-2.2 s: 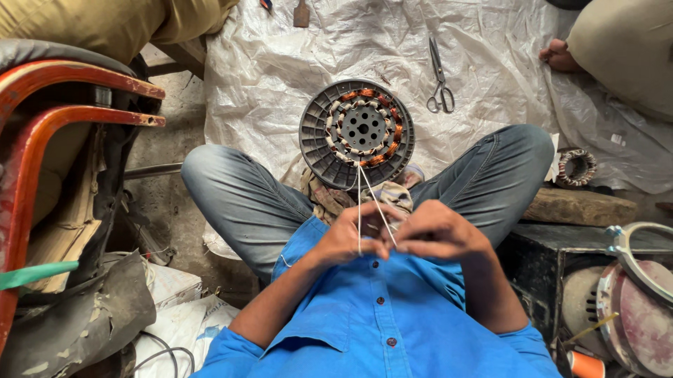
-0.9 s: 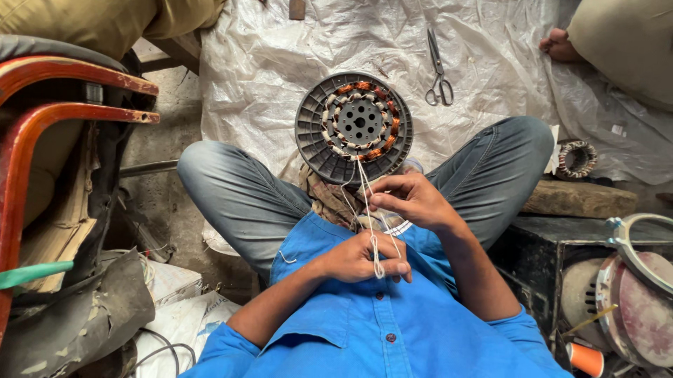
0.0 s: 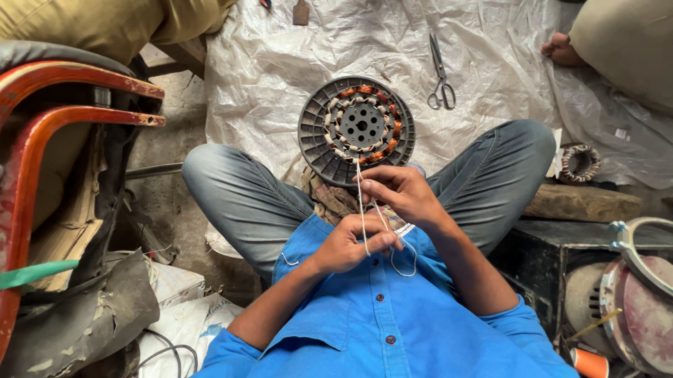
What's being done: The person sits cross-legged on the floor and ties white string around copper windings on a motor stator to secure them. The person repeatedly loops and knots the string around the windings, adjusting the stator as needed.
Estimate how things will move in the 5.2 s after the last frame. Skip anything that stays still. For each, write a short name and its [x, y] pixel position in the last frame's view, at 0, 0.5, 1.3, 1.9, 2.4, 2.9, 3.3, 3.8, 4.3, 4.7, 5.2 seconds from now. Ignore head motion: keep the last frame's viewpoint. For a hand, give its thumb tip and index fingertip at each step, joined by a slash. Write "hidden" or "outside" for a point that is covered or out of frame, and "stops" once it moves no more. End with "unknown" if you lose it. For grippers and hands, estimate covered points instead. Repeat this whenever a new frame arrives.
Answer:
white string: [376, 220] [393, 240] [362, 216] [365, 222] [364, 223] [413, 224] [411, 243] [404, 223] [398, 226] [392, 219] [393, 221]
left hand: [392, 239]/[399, 249] [381, 235]/[397, 223] [403, 294]/[424, 296] [356, 169]/[362, 157] [348, 168]/[359, 156] [359, 233]/[377, 217] [326, 208]/[321, 193] [403, 222]/[395, 190] [386, 212]/[387, 208] [374, 195]/[369, 175] [375, 195]/[375, 186]
right hand: [369, 187]/[360, 182] [418, 290]/[404, 290] [367, 231]/[360, 218] [358, 243]/[349, 236] [365, 247]/[350, 239] [437, 192]/[435, 186] [475, 166]/[461, 168] [429, 183]/[419, 182] [406, 193]/[407, 181] [389, 188]/[385, 176] [383, 191]/[384, 179]

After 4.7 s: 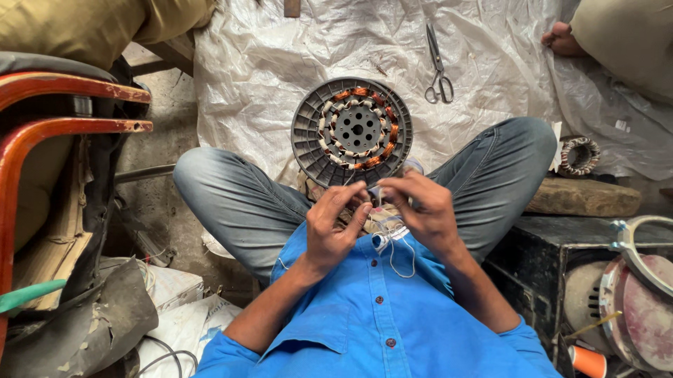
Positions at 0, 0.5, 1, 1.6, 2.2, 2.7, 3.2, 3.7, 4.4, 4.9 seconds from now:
white string: [389, 229] [390, 231] [384, 228] [380, 226] [380, 229] [382, 232] [381, 232] [356, 217] [387, 224] [365, 205]
left hand: [370, 204]/[364, 184] [372, 205]/[370, 196] [355, 192]/[355, 193] [349, 180]/[345, 175] [347, 177]/[341, 168] [351, 177]/[348, 164] [356, 186]/[350, 180] [376, 229]/[381, 217] [354, 224]/[364, 216] [333, 195]/[331, 183]
right hand: [385, 196]/[382, 184] [379, 199]/[380, 187] [379, 192]/[380, 181] [377, 155]/[378, 149] [373, 154]/[374, 150] [363, 147]/[364, 138] [365, 155]/[369, 131] [359, 275]/[349, 265] [394, 186]/[393, 177] [351, 130]/[343, 109]

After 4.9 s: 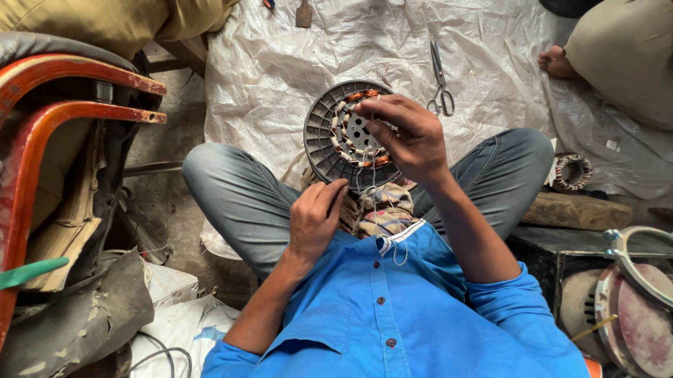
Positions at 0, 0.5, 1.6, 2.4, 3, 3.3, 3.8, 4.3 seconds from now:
white string: [376, 200] [355, 207] [430, 164] [429, 175] [403, 182] [411, 211] [374, 245] [384, 250]
left hand: [344, 190]/[343, 178] [368, 214]/[369, 206] [353, 202]/[367, 197] [363, 202]/[372, 204] [368, 226]/[379, 227] [346, 195]/[361, 196] [363, 197]/[372, 197] [379, 227]/[382, 228]
right hand: [369, 126]/[363, 104] [360, 281]/[345, 263] [590, 170]/[576, 176] [539, 188]/[530, 196] [399, 186]/[404, 173] [367, 226]/[352, 212] [397, 305]/[380, 298] [407, 216]/[402, 223]

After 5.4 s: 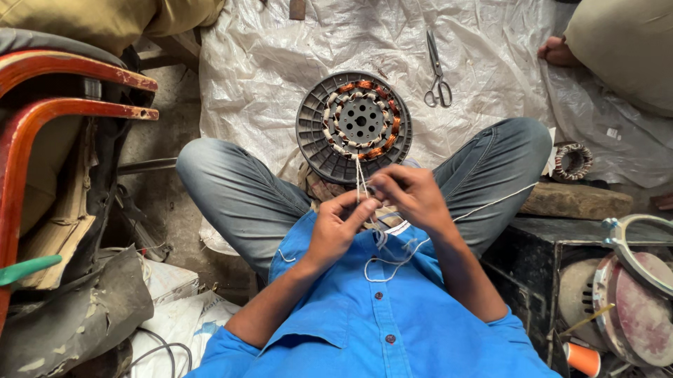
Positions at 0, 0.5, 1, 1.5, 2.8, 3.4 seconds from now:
white string: [383, 242] [383, 236] [382, 248] [382, 239] [395, 243] [408, 250]
left hand: [372, 206]/[379, 206] [359, 196]/[353, 173] [374, 222]/[375, 209] [316, 183]/[325, 177] [344, 174]/[342, 163] [363, 196]/[364, 186]
right hand: [379, 182]/[376, 188] [380, 220]/[382, 220] [383, 201]/[382, 216] [367, 186]/[359, 182] [544, 268]/[549, 204] outside

